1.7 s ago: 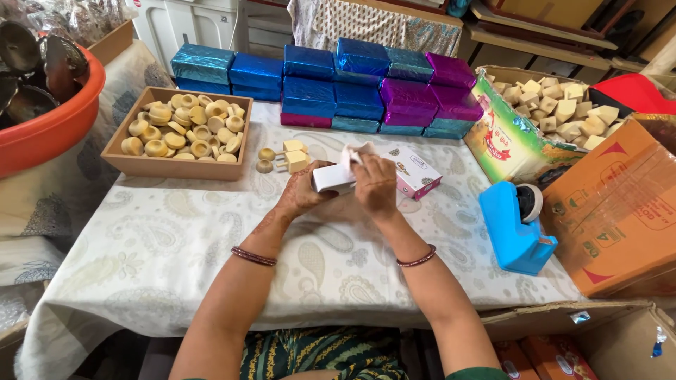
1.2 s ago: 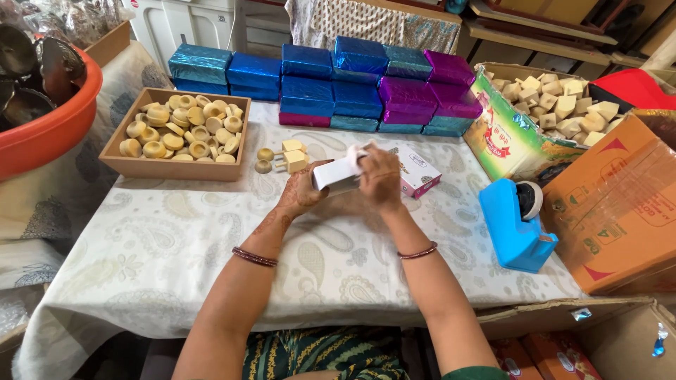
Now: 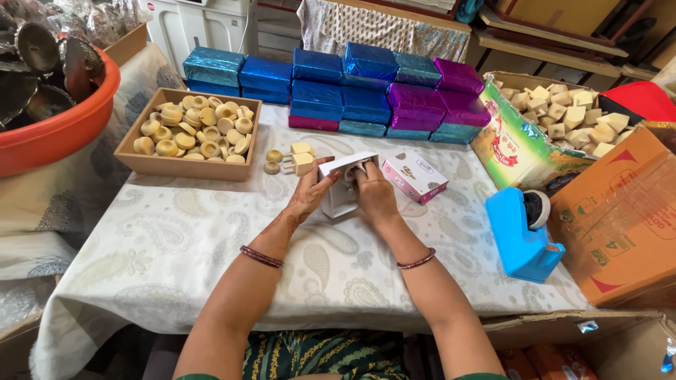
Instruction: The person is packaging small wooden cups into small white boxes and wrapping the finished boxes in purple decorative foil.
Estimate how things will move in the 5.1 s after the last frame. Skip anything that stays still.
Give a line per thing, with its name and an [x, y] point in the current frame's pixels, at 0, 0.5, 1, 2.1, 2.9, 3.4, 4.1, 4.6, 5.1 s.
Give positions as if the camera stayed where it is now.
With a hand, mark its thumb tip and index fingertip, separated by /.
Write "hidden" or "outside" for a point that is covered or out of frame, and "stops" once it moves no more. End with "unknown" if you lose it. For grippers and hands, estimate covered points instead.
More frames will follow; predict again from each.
white wiping cloth: [354, 176] [335, 199] [343, 180] [342, 177] [348, 194] [348, 199] [352, 181] [333, 207] [347, 192]
left hand: [337, 172]/[334, 160] [331, 167]/[329, 158] [334, 169]/[333, 162] [343, 178]/[321, 147] [343, 186]/[332, 159] [347, 183]/[333, 155] [342, 177]/[331, 161] stops
right hand: [359, 181]/[359, 171] [339, 209]/[335, 204] [344, 188]/[340, 182] [339, 198]/[337, 186] [349, 198]/[355, 182] [348, 195]/[340, 191] [356, 188]/[359, 177] [340, 215]/[337, 213] [346, 196]/[344, 194]

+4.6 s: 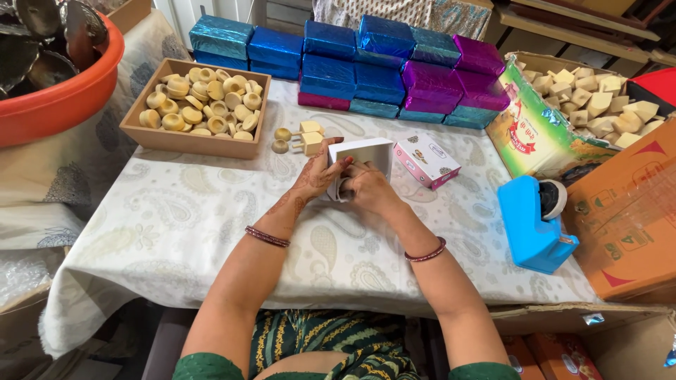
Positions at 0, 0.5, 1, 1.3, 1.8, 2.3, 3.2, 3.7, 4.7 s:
white wiping cloth: [339, 187] [354, 172] [367, 159] [370, 162] [346, 191] [335, 174] [360, 160] stops
left hand: [350, 158]/[340, 140] [349, 156]/[343, 141] [356, 166]/[344, 139] [359, 173]/[350, 143] [352, 169]/[346, 140] [337, 145]/[327, 128] [353, 169]/[341, 134] [351, 166]/[343, 132] [315, 146]/[309, 127]
right hand: [346, 195]/[343, 194] [353, 176]/[351, 174] [368, 166]/[370, 158] [359, 171]/[367, 168] [349, 185]/[340, 180] [332, 194]/[334, 190] [359, 168]/[368, 155] [346, 184]/[347, 172] [354, 158]/[362, 158]

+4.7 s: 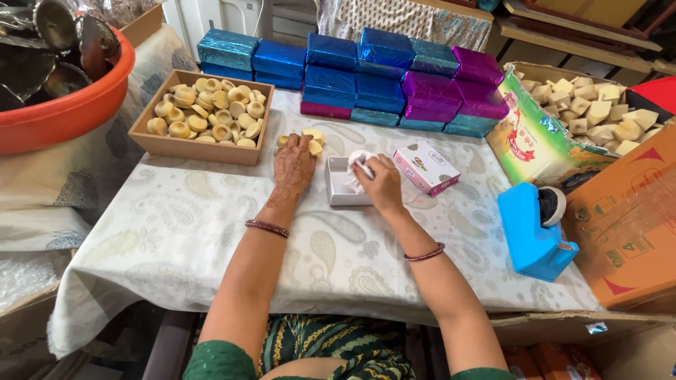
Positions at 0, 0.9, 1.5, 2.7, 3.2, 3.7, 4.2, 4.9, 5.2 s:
white wiping cloth: [359, 168] [386, 157] [386, 169] [367, 170] [368, 157] [379, 158] [375, 163] [375, 164] [371, 152]
pale wooden block with peg: [314, 148] [357, 173] hidden [325, 167] stops
pale wooden block with peg: [313, 135] [313, 135] [313, 135] hidden [371, 158] [372, 170] [355, 149] [353, 154] [361, 163]
left hand: [316, 157]/[309, 138] [359, 186]/[360, 161] [341, 180]/[332, 162] [361, 164]/[368, 156] [363, 174]/[365, 153] [377, 184]/[371, 155] [355, 156]/[349, 139] [350, 156]/[348, 138] [357, 171]/[358, 148]
right hand: [353, 167]/[361, 168] [398, 145]/[392, 143] [387, 156]/[390, 155] [368, 166]/[374, 145] [368, 167]/[364, 154] [393, 157]/[384, 150] [366, 165]/[372, 151] [371, 176]/[369, 167] [367, 168]/[363, 157]

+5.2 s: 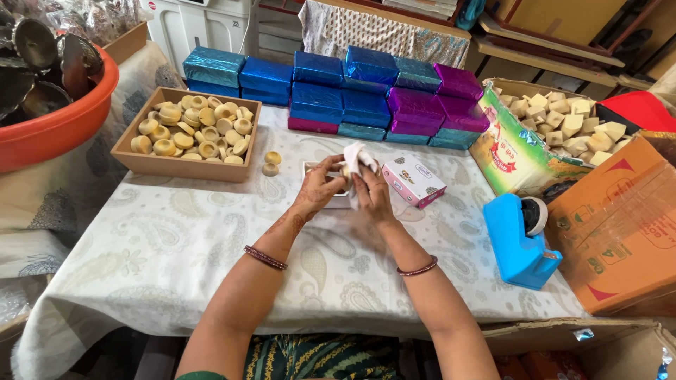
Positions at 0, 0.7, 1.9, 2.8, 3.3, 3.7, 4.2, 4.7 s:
white wiping cloth: [358, 159] [356, 168] [376, 168] [363, 172] [341, 188] [391, 167] [385, 170] [373, 173]
pale wooden block with peg: [348, 170] [348, 167] [355, 182] stops
left hand: [345, 178]/[344, 156] [351, 177]/[350, 160] [323, 142]/[322, 139] [277, 172]/[285, 157] [320, 176]/[337, 139] [330, 183]/[341, 171] [345, 192]/[344, 193] [335, 217]/[324, 155]
right hand: [354, 175]/[350, 165] [360, 171]/[357, 156] [381, 160]/[383, 153] [366, 168]/[367, 159] [341, 183]/[341, 178] [398, 160]/[399, 153] [390, 163]/[393, 155] [380, 166]/[383, 156]

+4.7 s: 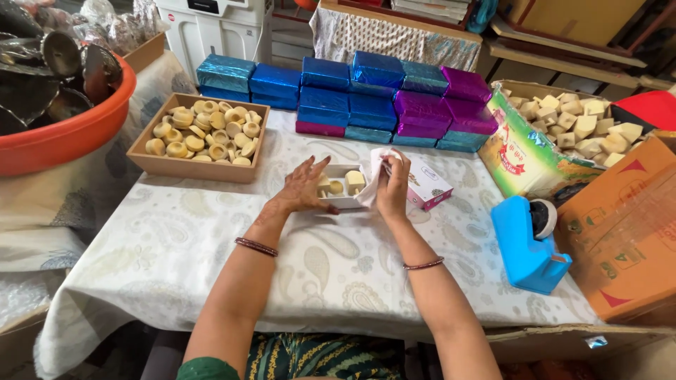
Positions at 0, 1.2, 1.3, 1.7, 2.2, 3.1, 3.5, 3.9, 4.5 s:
small white box base: [341, 189] [331, 211] [333, 213] [333, 215] hidden hidden hidden hidden hidden
white wiping cloth: [375, 174] [359, 188] [370, 179] [360, 183] [337, 178] [338, 188] [338, 193] [354, 185] [336, 190]
pink and white printed box lid: [426, 184] [337, 192] [343, 190] [339, 191] [327, 193] [348, 194] [347, 194] [339, 193] [350, 191]
right hand: [381, 168]/[384, 157] [369, 194]/[358, 184] [379, 183]/[371, 172] [369, 191]/[362, 182] [329, 194]/[334, 178] [370, 174]/[382, 181] [328, 201]/[333, 182] [338, 191]/[363, 175] [333, 212]/[329, 188]

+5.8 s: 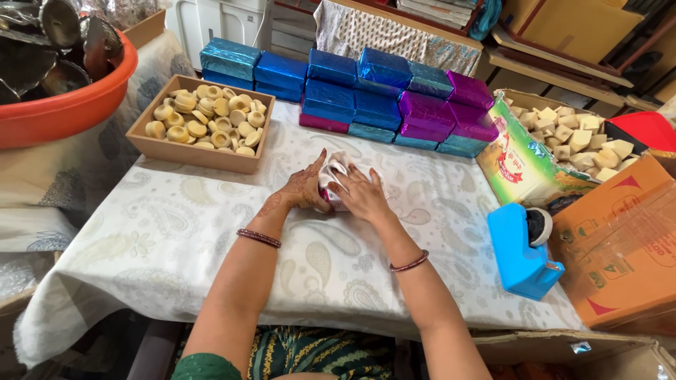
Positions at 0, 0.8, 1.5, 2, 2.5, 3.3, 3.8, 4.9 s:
white wiping cloth: [335, 172] [351, 190] [358, 181] [342, 172] [335, 195] [336, 168] [365, 179] [360, 182]
right hand: [330, 186]/[333, 171] [332, 194]/[356, 198] [352, 179]/[362, 181] [329, 189]/[345, 166] [349, 201]/[336, 196] [324, 183]/[332, 169] [347, 187]/[364, 198] [352, 185]/[360, 188]

